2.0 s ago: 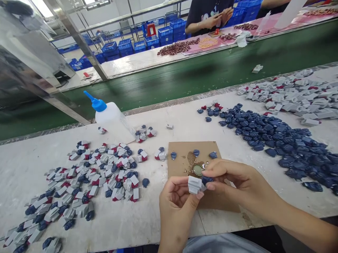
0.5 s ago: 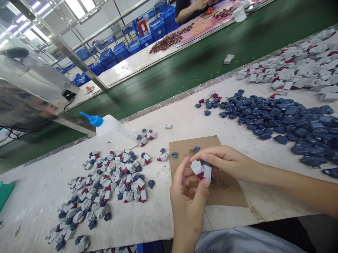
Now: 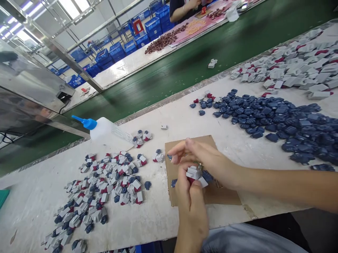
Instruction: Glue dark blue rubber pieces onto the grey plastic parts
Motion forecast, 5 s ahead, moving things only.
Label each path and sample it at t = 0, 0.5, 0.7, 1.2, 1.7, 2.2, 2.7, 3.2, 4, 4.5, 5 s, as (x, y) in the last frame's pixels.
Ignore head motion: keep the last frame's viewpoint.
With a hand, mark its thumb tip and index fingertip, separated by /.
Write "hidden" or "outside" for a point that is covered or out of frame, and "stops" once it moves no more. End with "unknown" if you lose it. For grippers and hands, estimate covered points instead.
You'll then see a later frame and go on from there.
grey and red plastic part: (195, 175) (195, 174) (165, 174) hidden hidden hidden hidden hidden hidden hidden hidden
dark blue rubber piece: (208, 177) (200, 182) hidden hidden hidden hidden hidden hidden hidden hidden hidden
grey and red plastic part: (212, 63) (212, 63) (212, 63) (212, 63) (212, 63) (161, 86) (171, 144) (151, 153) (174, 151) (177, 153) (184, 156)
dark blue rubber piece: hidden hidden hidden hidden hidden hidden hidden (254, 123) (193, 168) (186, 152) (189, 158)
small bunch of grey, red and blue parts: (142, 138) (142, 138) (142, 138) (141, 138) (134, 157) hidden hidden hidden hidden hidden hidden
left hand: (194, 173)/(197, 166) (185, 170)/(198, 168) (167, 169)/(167, 166) (144, 168)/(148, 159) (137, 172)/(133, 162) (139, 153)/(140, 143) (177, 144)/(181, 142) (156, 146)/(161, 144) (178, 154)/(178, 146) (179, 158)/(178, 149) (186, 161)/(184, 154)
right hand: (184, 136)/(171, 156) (191, 153)/(178, 180) (169, 157)/(159, 162) (142, 145)/(138, 129) (131, 160)/(134, 144) (167, 90)/(167, 89) (212, 136)/(204, 125) (251, 126)/(246, 126) (200, 163)/(190, 166) (188, 157)/(184, 152) (186, 165)/(191, 161)

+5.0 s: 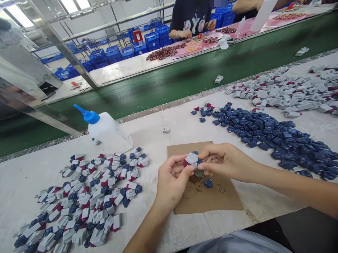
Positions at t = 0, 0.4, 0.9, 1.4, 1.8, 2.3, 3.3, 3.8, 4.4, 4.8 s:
grey and red plastic part: (191, 160) (184, 154) (171, 166) hidden hidden hidden hidden hidden hidden hidden
dark blue rubber piece: (199, 161) (192, 154) (179, 161) hidden hidden hidden hidden hidden hidden hidden
grey and red plastic part: (219, 79) (219, 79) (219, 79) (195, 88) (190, 90) (178, 88) (173, 149) (173, 153) (177, 160) (177, 162)
dark blue rubber piece: hidden hidden hidden hidden hidden hidden (210, 122) (206, 131) (198, 152) (192, 155)
left hand: (196, 164)/(191, 157) (189, 159)/(182, 146) (188, 164)/(184, 148) (138, 159)/(138, 158) (142, 159)/(147, 148) (156, 154)/(159, 145) (175, 150)/(172, 152) (177, 153)/(176, 153) (187, 158)/(185, 156) (189, 161)/(187, 160)
right hand: (197, 168)/(200, 164) (190, 157)/(188, 155) (184, 158)/(181, 148) (189, 88)/(191, 84) (188, 93)/(189, 90) (177, 93)/(177, 89) (214, 125)/(208, 125) (212, 160)/(202, 163) (196, 155)/(201, 154) (190, 154)/(197, 153)

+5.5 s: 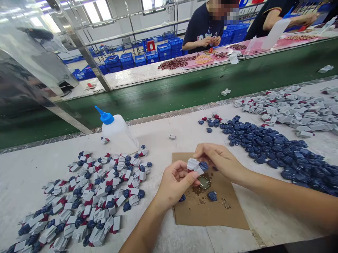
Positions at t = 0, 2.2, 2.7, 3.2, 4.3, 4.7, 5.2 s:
grey and red plastic part: (226, 92) hidden (214, 160) (194, 148) (180, 152) (185, 161) (185, 165)
dark blue rubber piece: hidden hidden hidden hidden hidden (202, 163) (196, 159)
left hand: (201, 171)/(194, 172) (140, 230)/(147, 220) outside (188, 156)/(185, 154) (180, 153)/(180, 151) (187, 159)/(185, 155) (192, 163)/(187, 157)

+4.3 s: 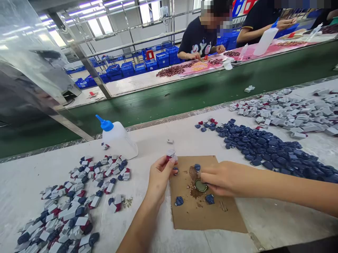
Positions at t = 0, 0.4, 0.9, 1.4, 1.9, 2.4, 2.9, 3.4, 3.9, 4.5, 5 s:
grey and red plastic part: (171, 156) (176, 160) (178, 163) (182, 163) (179, 160) (183, 163) (175, 155) (179, 159) (178, 157) (158, 161) (156, 162)
dark blue rubber piece: hidden (196, 167) (189, 162) (191, 164) (188, 159) (191, 164) (181, 156) (185, 164) (183, 163) (163, 167) (156, 159)
left hand: (176, 157)/(176, 156) (181, 163)/(180, 158) (185, 166)/(181, 161) (190, 167)/(185, 166) (185, 164)/(181, 162) (190, 167)/(185, 166) (182, 160)/(178, 160) (188, 164)/(181, 160) (182, 160)/(180, 164) (148, 158)/(164, 169) (152, 160)/(164, 172)
right hand: (210, 182)/(209, 187) (199, 167)/(198, 168) (190, 166)/(192, 166) (189, 164)/(193, 165) (185, 163)/(191, 162) (187, 163)/(193, 164) (180, 153)/(182, 158) (162, 130)/(166, 168) (171, 125)/(168, 160) (153, 137)/(143, 161) (150, 137)/(143, 166)

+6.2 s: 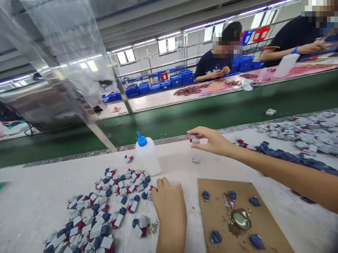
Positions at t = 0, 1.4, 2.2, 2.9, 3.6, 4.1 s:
grey and red plastic part: (194, 140) (207, 180) (210, 183) (226, 197) (232, 202) (235, 203)
dark blue rubber piece: hidden hidden (241, 217) (256, 211) (253, 214) (259, 212)
left hand: (177, 183)/(178, 188) (226, 185)/(218, 184) (230, 190)/(223, 189) (243, 206)/(243, 214) (249, 210)/(247, 218) (264, 217)/(246, 214)
right hand: (192, 145)/(187, 134) (303, 191)/(292, 190) (255, 222)/(244, 226) (287, 233)/(272, 234) (276, 225)/(263, 224) (247, 164)/(218, 173)

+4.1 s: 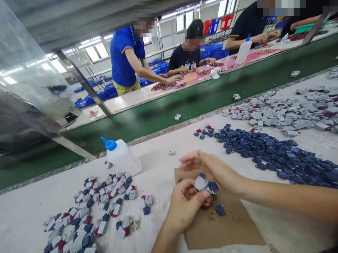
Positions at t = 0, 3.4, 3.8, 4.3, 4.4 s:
grey and red plastic part: (177, 117) (181, 173) (183, 173) (181, 171) (181, 170)
left hand: (213, 191)/(205, 191) (186, 174)/(183, 169) (188, 173)/(184, 170) (186, 172)/(181, 168) (186, 172)/(182, 168)

